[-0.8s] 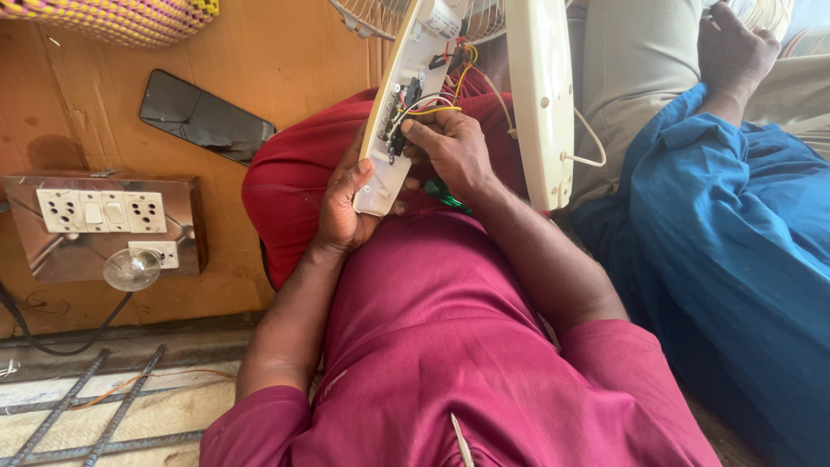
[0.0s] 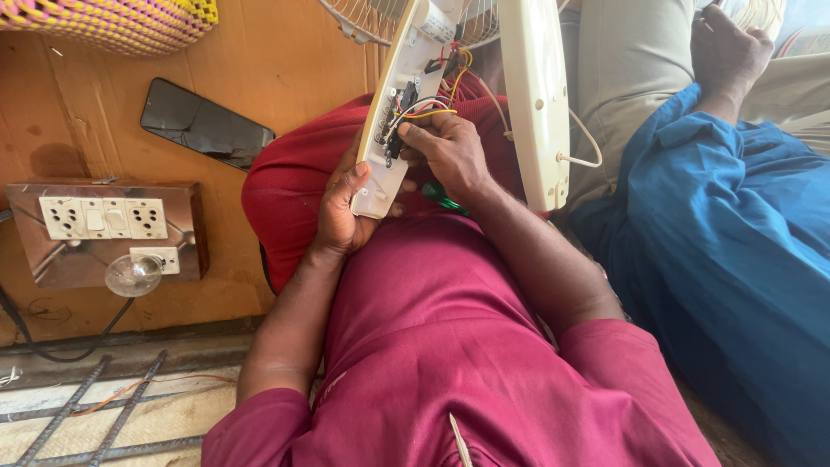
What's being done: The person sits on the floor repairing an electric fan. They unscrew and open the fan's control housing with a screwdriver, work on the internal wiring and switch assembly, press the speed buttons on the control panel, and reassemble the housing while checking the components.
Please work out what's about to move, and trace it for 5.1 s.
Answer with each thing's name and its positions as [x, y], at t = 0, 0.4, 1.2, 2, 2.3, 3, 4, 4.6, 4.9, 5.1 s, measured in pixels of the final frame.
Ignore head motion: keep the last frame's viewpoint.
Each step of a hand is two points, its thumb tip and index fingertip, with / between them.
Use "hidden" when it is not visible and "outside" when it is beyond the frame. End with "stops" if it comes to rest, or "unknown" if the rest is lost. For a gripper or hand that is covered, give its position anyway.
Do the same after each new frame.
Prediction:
cream fan control panel cover with speed buttons: [405, 101] [404, 103] [402, 104] [438, 93] [443, 94] [443, 97] [439, 112] stops
left hand: [364, 148]/[394, 118] [363, 148]/[392, 117] [360, 146]/[390, 114] [457, 210]/[392, 124] [460, 216]/[388, 128] [452, 220]/[392, 138] [435, 128]/[443, 120] [430, 124]/[445, 119] [437, 128]/[448, 116] [424, 129]/[430, 129]
right hand: [396, 119]/[393, 123] [396, 122]/[393, 125] [396, 127]/[394, 128] [415, 140]/[417, 112] [413, 136]/[422, 112] [446, 100]/[431, 93] [451, 81]/[425, 81] [441, 82]/[431, 84] [445, 77]/[431, 81] [434, 92]/[438, 83]

